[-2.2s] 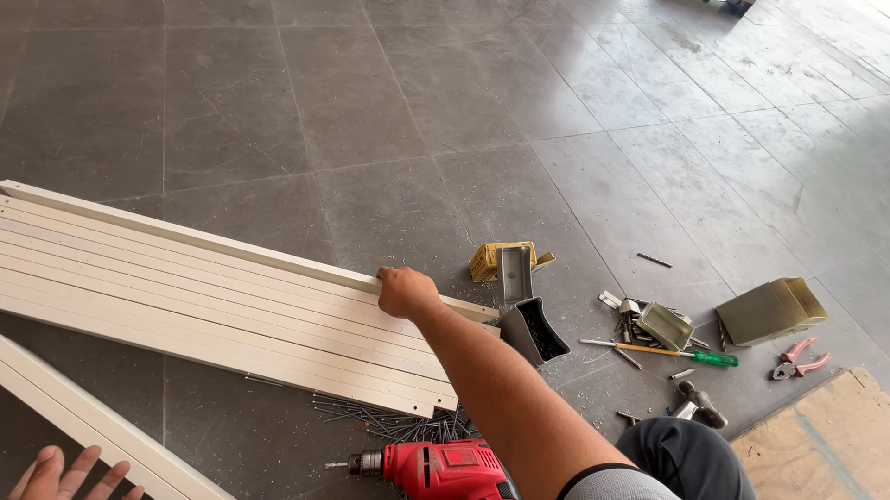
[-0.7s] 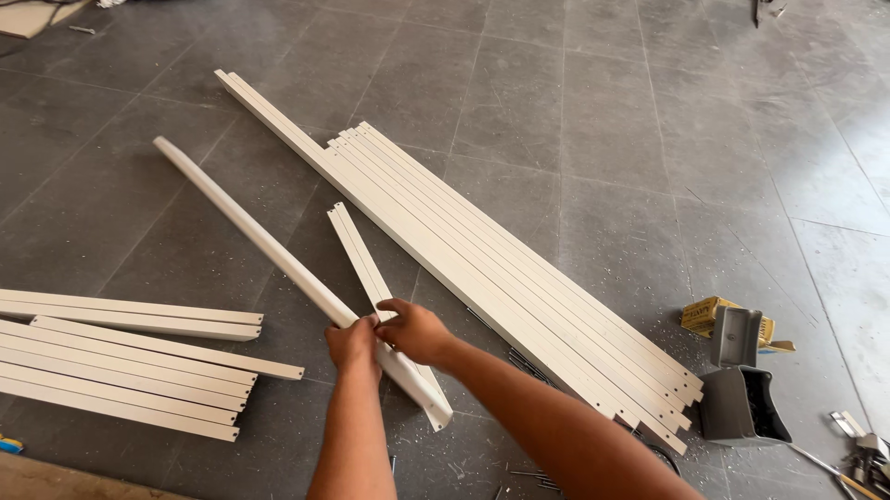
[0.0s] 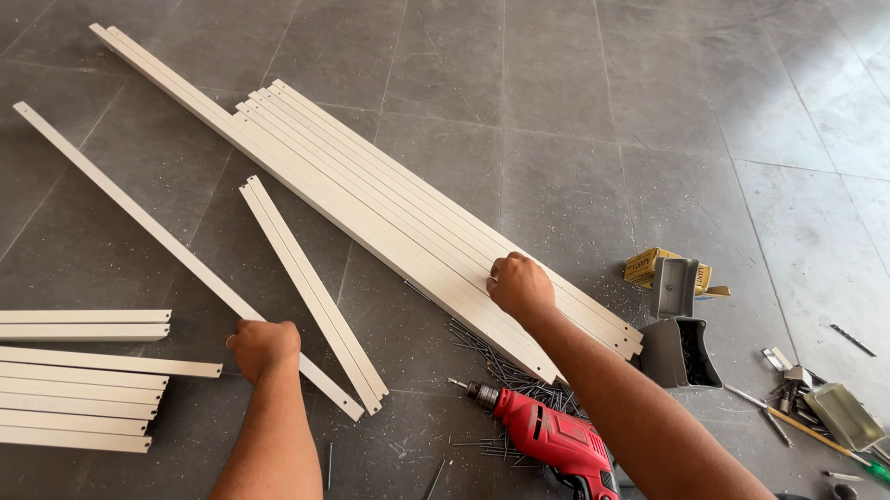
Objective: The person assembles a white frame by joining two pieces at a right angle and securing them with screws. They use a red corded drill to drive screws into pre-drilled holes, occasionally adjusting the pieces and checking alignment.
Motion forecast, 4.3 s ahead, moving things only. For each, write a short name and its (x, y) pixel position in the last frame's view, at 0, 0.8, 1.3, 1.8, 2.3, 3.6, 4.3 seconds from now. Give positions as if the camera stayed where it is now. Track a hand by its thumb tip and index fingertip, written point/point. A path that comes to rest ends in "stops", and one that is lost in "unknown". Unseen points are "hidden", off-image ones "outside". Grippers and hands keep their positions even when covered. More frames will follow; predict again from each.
long white mitred frame profile: (181, 254) (181, 255) (164, 256) (162, 266) stops
long white mitred frame profile: (438, 219) (432, 224) (427, 222) (465, 222) outside outside outside
left hand: (281, 334)/(255, 334) (281, 317)/(252, 324) (277, 301)/(234, 310) (400, 252)/(380, 247) outside (255, 337)/(273, 322) (334, 326)/(338, 331)
right hand: (492, 281)/(498, 276) (500, 271)/(505, 276) (507, 272)/(519, 277) (528, 252)/(533, 238) (450, 384)/(420, 349) (374, 365)/(390, 370) (441, 311)/(436, 306)

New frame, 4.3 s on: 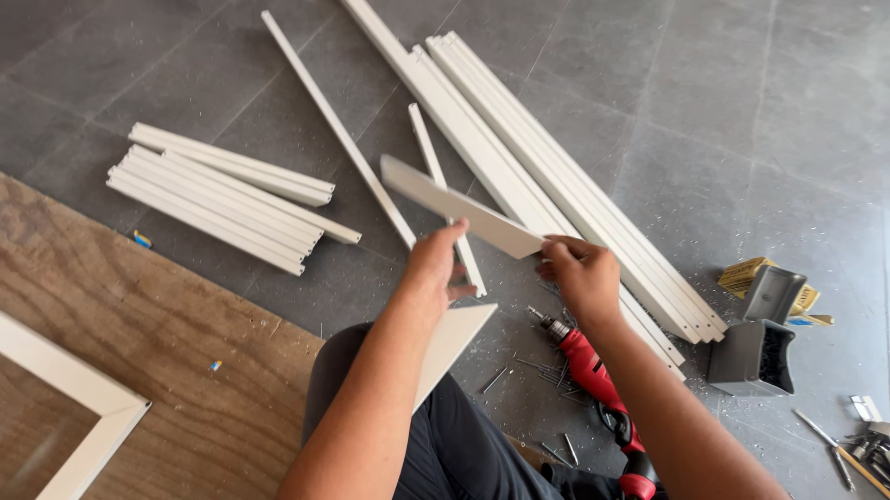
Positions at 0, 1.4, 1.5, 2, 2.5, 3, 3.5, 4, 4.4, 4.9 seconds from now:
long white mitred frame profile: (431, 368) (431, 368) (431, 368) (431, 368) (431, 368) (480, 393) (482, 383) stops
short white mitred frame profile: (459, 208) (427, 199) (426, 193) (435, 193) (437, 183) (430, 158) (433, 166) (413, 172) (417, 172) (423, 178)
long silver screw: (492, 379) (492, 379) (492, 379) (492, 379) (492, 379) (492, 379) (493, 392) (549, 346) (558, 330) (550, 329)
left hand: (466, 223)/(460, 236) (486, 203)/(491, 213) (487, 204)/(492, 213) (490, 208)/(497, 218) (492, 205)/(497, 217) (506, 220)/(499, 227) (512, 241)/(504, 239) (501, 248)/(489, 250) (499, 256)/(485, 258) (500, 254)/(486, 258)
right hand: (552, 241)/(546, 239) (518, 231)/(527, 233) (523, 226)/(520, 222) (526, 227)/(529, 230) (527, 282)/(523, 281) (532, 288)/(532, 292) (503, 400)/(493, 390) (572, 335)/(567, 323) (588, 354)/(580, 344) (583, 354)/(573, 345)

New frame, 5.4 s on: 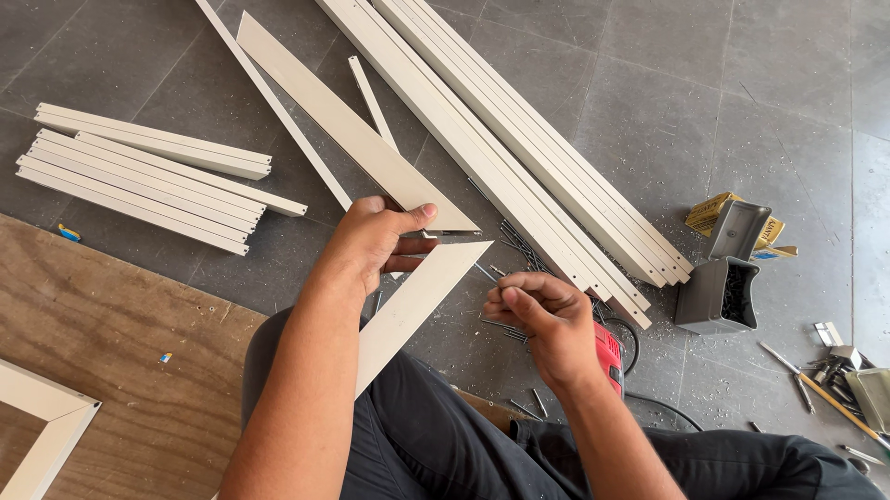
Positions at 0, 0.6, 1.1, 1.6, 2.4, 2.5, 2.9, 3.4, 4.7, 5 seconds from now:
long white mitred frame profile: (378, 342) (378, 342) (378, 342) (378, 342) (387, 352) (386, 339) (465, 250) (377, 286) (372, 282) (376, 277)
short white mitred frame profile: (350, 131) (349, 129) (341, 127) (342, 128) (328, 119) (337, 131) (406, 215) (300, 78) (316, 92) (310, 86)
red corded drill: (606, 353) (606, 353) (606, 353) (606, 353) (586, 312) (616, 308) outside (656, 312) (609, 331) (609, 329)
long silver screw: (488, 275) (483, 270) (480, 268) (480, 274) (464, 272) (455, 270) (412, 262) (459, 220) (454, 225) (454, 227)
left hand: (431, 206)/(422, 213) (434, 209)/(424, 216) (432, 208)/(422, 214) (431, 212)/(421, 215) (422, 235)/(411, 219) (402, 231)/(390, 217) (468, 207)/(449, 198) (415, 176)/(395, 170) (416, 176)/(398, 175) (417, 179)/(403, 180)
right hand: (513, 293)/(504, 285) (493, 285)/(490, 272) (486, 277)/(491, 270) (543, 276)/(532, 285) (585, 331)/(583, 324) (605, 332)/(603, 320) (766, 421)/(682, 326) (668, 376)/(621, 320) (645, 391)/(608, 332) (640, 390)/(607, 333)

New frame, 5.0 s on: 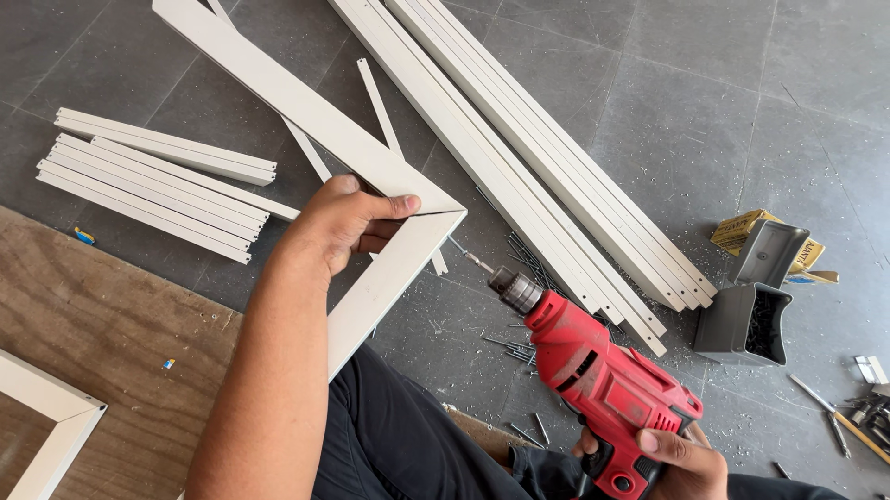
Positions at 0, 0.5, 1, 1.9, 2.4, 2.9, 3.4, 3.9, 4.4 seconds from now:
long white mitred frame profile: (350, 322) (350, 320) (351, 323) (378, 298) (357, 328) (360, 329) (357, 328) (357, 322) (359, 321)
short white mitred frame profile: (306, 106) (305, 105) (308, 104) (344, 96) (310, 114) (321, 117) (317, 128) stops
red corded drill: (606, 382) (600, 380) (593, 376) (572, 363) (575, 367) (574, 378) (570, 373) (566, 372) (560, 372)
long silver screw: (458, 246) (456, 247) (457, 250) (453, 244) (453, 256) (453, 269) (445, 267) stops
left hand: (415, 201)/(403, 199) (412, 204)/(401, 202) (415, 207)/(409, 208) (419, 163)/(426, 172) (409, 182)/(411, 189) (414, 191)/(416, 197) (409, 198)/(414, 210) stops
right hand: (645, 436)/(616, 365) (639, 440)/(617, 361) (619, 427)/(607, 353) (594, 410)/(582, 347) (616, 409)/(570, 362) (607, 417)/(575, 372) (589, 417)/(567, 351) (584, 416)/(570, 357) (578, 412)/(565, 354)

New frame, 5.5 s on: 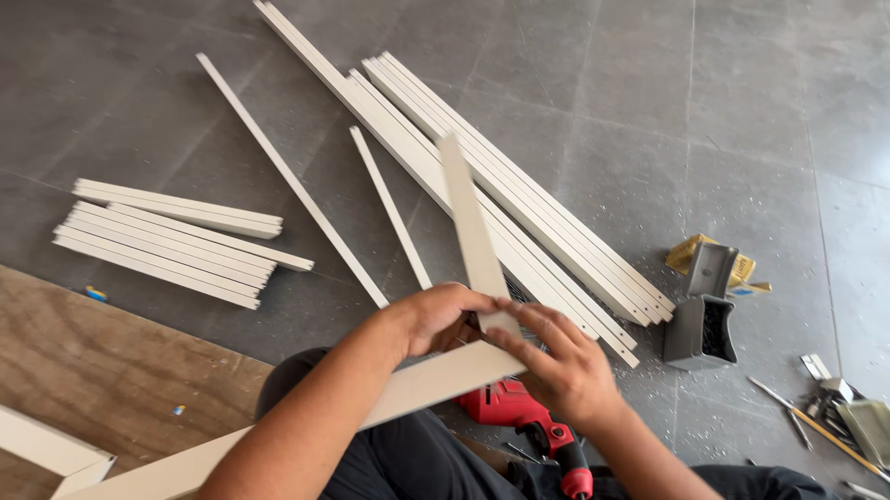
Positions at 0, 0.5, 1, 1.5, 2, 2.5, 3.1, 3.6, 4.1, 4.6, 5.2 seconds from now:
long white mitred frame profile: (222, 456) outside outside outside (5, 175) outside (160, 60) (235, 13) (236, 18) (237, 15) (275, 25)
short white mitred frame profile: (473, 236) (487, 317) (485, 327) (478, 314) (485, 318) (474, 311) (469, 330) (476, 315) (483, 319) (481, 319) (484, 306)
long silver screw: hidden (469, 397) (482, 201) (484, 190) (493, 193) (473, 184) (444, 192) (463, 178) (480, 179) stops
left hand: (497, 299)/(503, 316) (483, 445)/(435, 362) (454, 269)/(451, 204) (455, 251)/(450, 185) (454, 254)/(439, 203) (443, 240)/(430, 166) (415, 151)/(424, 140) (451, 141)/(440, 130) (458, 145)/(444, 135) (455, 137)/(446, 134) (465, 145)/(453, 146)
right hand: (520, 364)/(495, 325) (501, 397)/(483, 356) (481, 248)/(495, 215) (487, 232)/(500, 207) (505, 241)/(511, 195) (489, 223)/(502, 189) (454, 245)/(475, 205) (499, 246)/(517, 220) (502, 226)/(522, 219) (510, 241)/(516, 200) (608, 147)/(596, 90)

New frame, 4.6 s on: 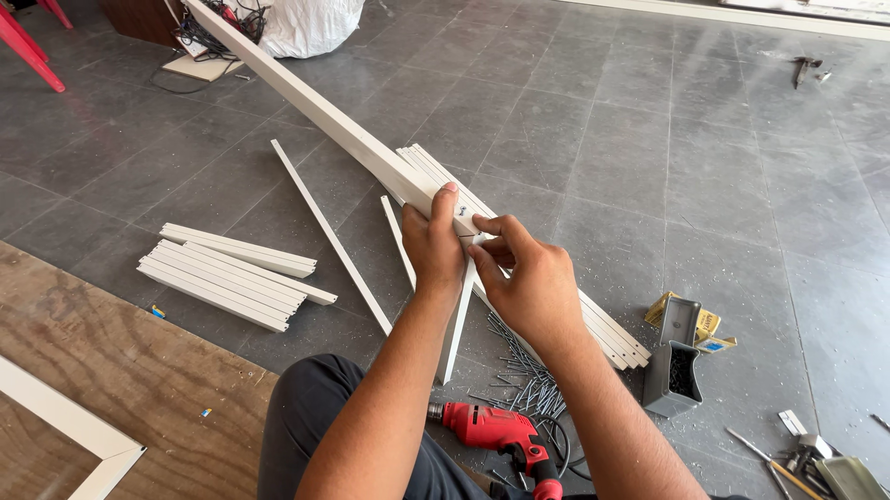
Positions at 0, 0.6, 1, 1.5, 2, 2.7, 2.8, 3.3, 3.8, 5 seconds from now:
long white mitred frame profile: (320, 111) (339, 118) (332, 107) (322, 99) (345, 124) (329, 139) (337, 148) (351, 119) (366, 109) (338, 117)
short white mitred frame profile: (456, 317) (464, 317) (469, 313) (465, 305) (460, 319) (440, 302) (436, 302) (452, 305) (456, 305) (480, 308)
long silver screw: (462, 211) (468, 218) (473, 239) (469, 237) (465, 236) (414, 209) (406, 210) (436, 208) (448, 209) (500, 210)
small black screw: hidden hidden hidden hidden hidden hidden hidden hidden (692, 360) (508, 268)
left hand: (444, 188)/(442, 189) (451, 194)/(448, 199) (454, 208)/(453, 209) (441, 196)/(449, 195) (446, 202)/(448, 199) (407, 187)/(408, 188) (401, 190)/(409, 194) (427, 187)/(433, 190) (439, 186)/(448, 190) (484, 187)/(469, 191)
right hand: (475, 253)/(479, 226) (521, 184)/(517, 155) outside (363, 158)/(363, 72) (378, 119)/(374, 30) (607, 326)/(605, 316) (667, 350)/(666, 339) (685, 383)/(682, 365) (693, 357)/(698, 358) (510, 274)/(515, 261)

